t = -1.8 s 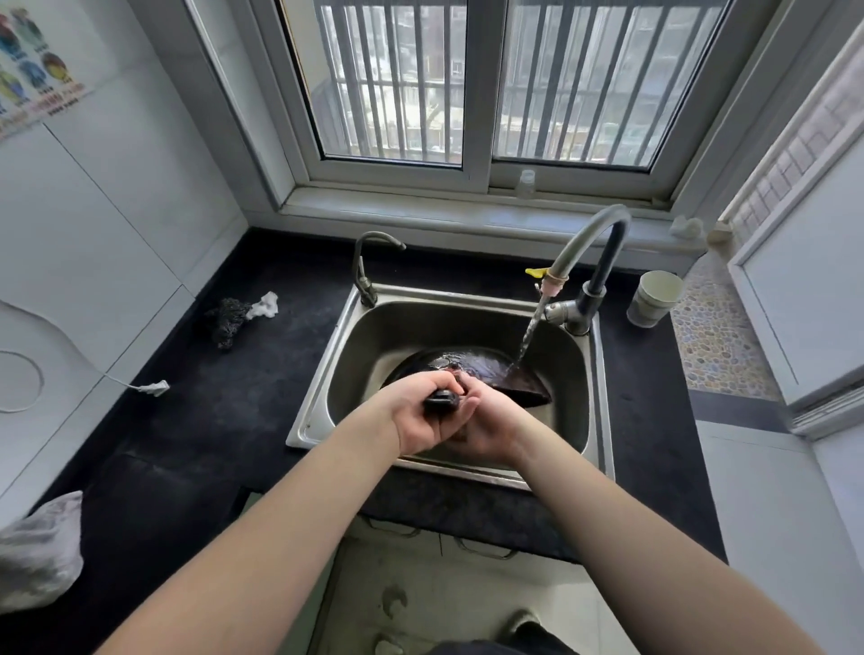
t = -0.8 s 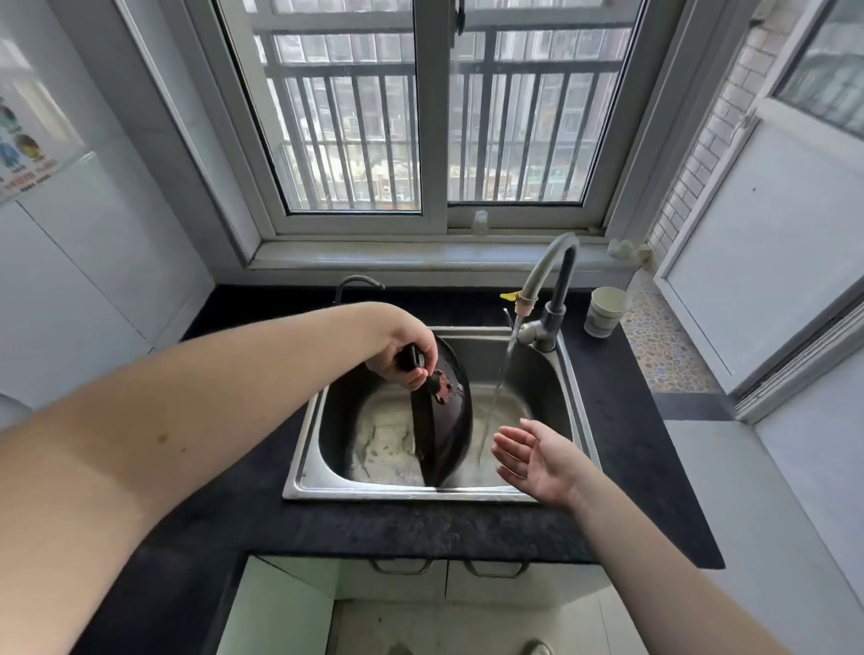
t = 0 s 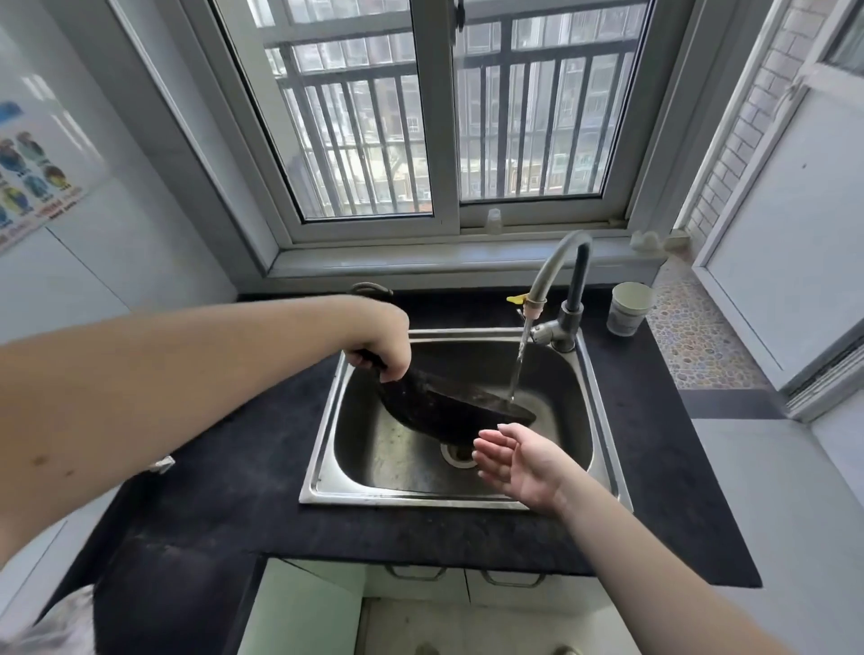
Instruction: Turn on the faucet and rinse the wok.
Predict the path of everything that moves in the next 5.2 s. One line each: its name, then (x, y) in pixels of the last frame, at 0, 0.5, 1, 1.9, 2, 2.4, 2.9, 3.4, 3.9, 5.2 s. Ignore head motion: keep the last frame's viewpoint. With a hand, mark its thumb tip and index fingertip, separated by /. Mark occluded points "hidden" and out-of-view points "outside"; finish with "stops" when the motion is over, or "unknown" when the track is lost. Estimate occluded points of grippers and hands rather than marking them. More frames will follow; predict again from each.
black wok with handle: (448, 409) (452, 438) (441, 450) (489, 420) (493, 417) (499, 408) (501, 409) (504, 411) (504, 415) (443, 413)
left hand: (381, 373)/(381, 366) (378, 443)/(383, 439) (393, 515)/(382, 520) (483, 465)/(491, 474) (491, 457)/(500, 465) (505, 449)/(513, 458) (500, 468)/(508, 478) (505, 464)/(512, 473) (513, 463)/(530, 472) (473, 561)/(477, 553)
right hand: (496, 430)/(478, 437) (535, 442)/(517, 448) (567, 438)/(547, 443) (560, 354)/(547, 355) (553, 341)/(537, 343) (520, 314)/(513, 306) (544, 306)/(534, 309) (544, 336)/(534, 333) (522, 463)/(515, 492) (439, 528)/(438, 549)

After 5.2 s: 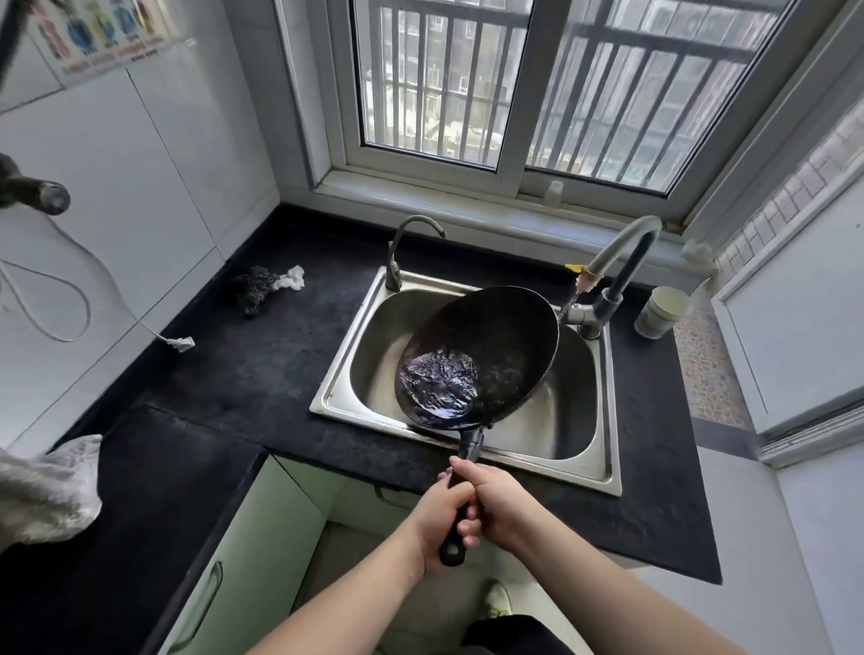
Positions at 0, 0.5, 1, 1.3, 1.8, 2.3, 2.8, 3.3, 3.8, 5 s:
black wok with handle: (477, 358) (485, 323) (484, 327) (468, 345) (481, 368) (483, 334) (479, 323) (482, 342) (477, 344) (475, 308)
left hand: (475, 495)/(483, 489) (473, 492)/(479, 482) (470, 480)/(475, 471) (460, 456)/(461, 460) (470, 465)/(470, 464) (478, 500)/(488, 483) (473, 490)/(481, 481) (446, 492)/(442, 479) (435, 498)/(431, 475) (392, 484)/(396, 478)
right hand: (448, 460)/(443, 479) (448, 454)/(440, 465) (451, 447)/(429, 456) (442, 427)/(433, 456) (441, 436)/(448, 463) (450, 455)/(452, 473) (448, 458)/(435, 468) (416, 453)/(409, 468) (412, 444)/(404, 470) (385, 400)/(394, 431)

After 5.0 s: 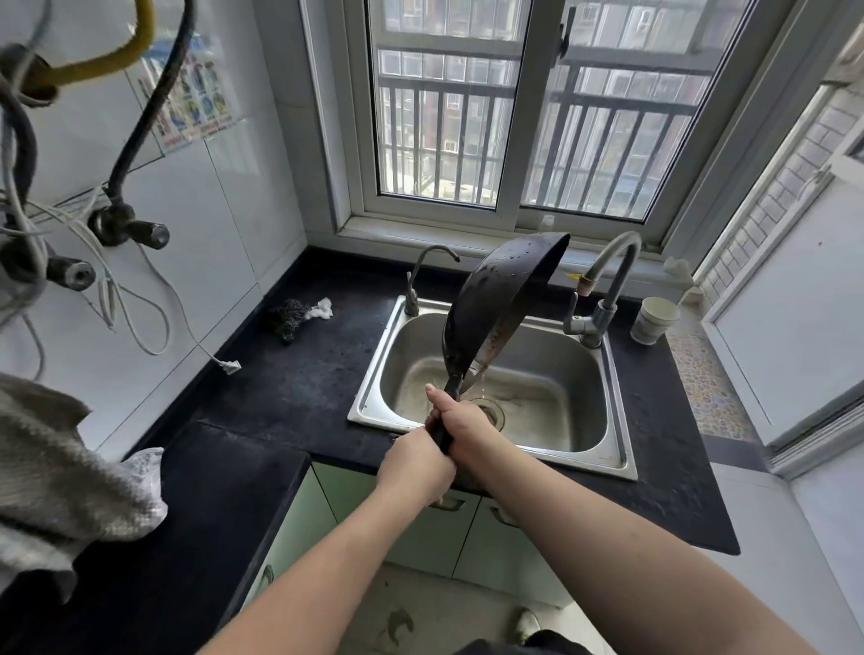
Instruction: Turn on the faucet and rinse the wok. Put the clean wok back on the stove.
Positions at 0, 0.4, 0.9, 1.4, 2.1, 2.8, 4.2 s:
black wok with handle: (497, 305) (502, 308) (505, 288) (504, 320) (556, 316) (537, 312) outside
left hand: (438, 457)/(440, 455) (452, 462)/(455, 470) (461, 453)/(459, 462) (469, 471)/(466, 480) (551, 472)/(548, 489) (548, 501)/(554, 513) outside
right hand: (424, 390)/(435, 413) (431, 396)/(443, 419) (431, 389)/(439, 411) (438, 417)/(450, 424) (498, 425)/(520, 435) (493, 450)/(513, 461) outside

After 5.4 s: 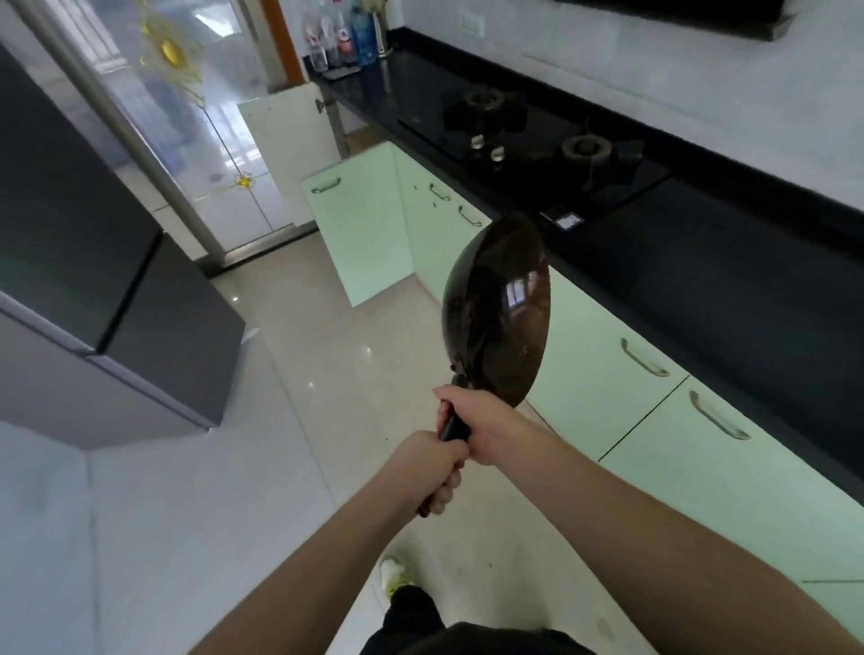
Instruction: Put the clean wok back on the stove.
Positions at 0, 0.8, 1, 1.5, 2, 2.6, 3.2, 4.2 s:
black wok with handle: (497, 311) (265, 260) (269, 236) (289, 142) (244, 97) (245, 59) (318, 32) (375, 33)
left hand: (462, 458)/(461, 462) (286, 328)/(269, 336) (282, 303)/(268, 308) (300, 217)/(288, 220) (261, 155)/(256, 170) (249, 121)/(234, 123) (312, 85)/(297, 83) (350, 73)/(341, 69)
right hand: (433, 396)/(444, 408) (268, 314)/(263, 328) (270, 291)/(265, 303) (286, 214)/(286, 218) (252, 168)/(254, 172) (245, 118)/(241, 121) (307, 83)/(303, 85) (356, 73)/(348, 73)

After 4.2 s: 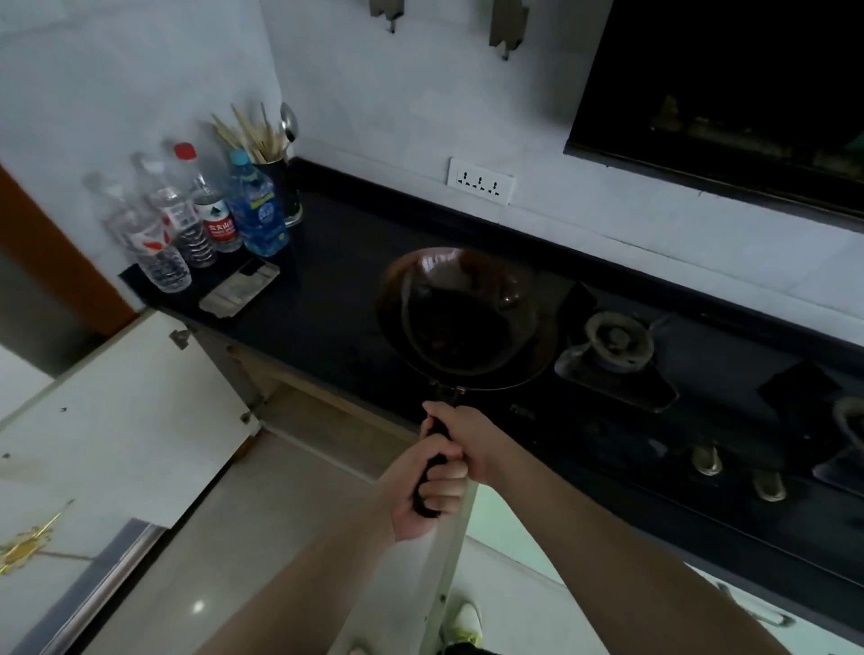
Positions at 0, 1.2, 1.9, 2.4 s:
black wok with handle: (467, 317) (490, 293) (494, 296) (497, 299)
left hand: (462, 450)/(443, 458) (462, 390)/(463, 417) (448, 394)/(439, 417) (442, 406)/(419, 400)
right hand: (424, 405)/(427, 430) (434, 371)/(432, 386) (468, 393)/(450, 398) (494, 414)/(475, 442)

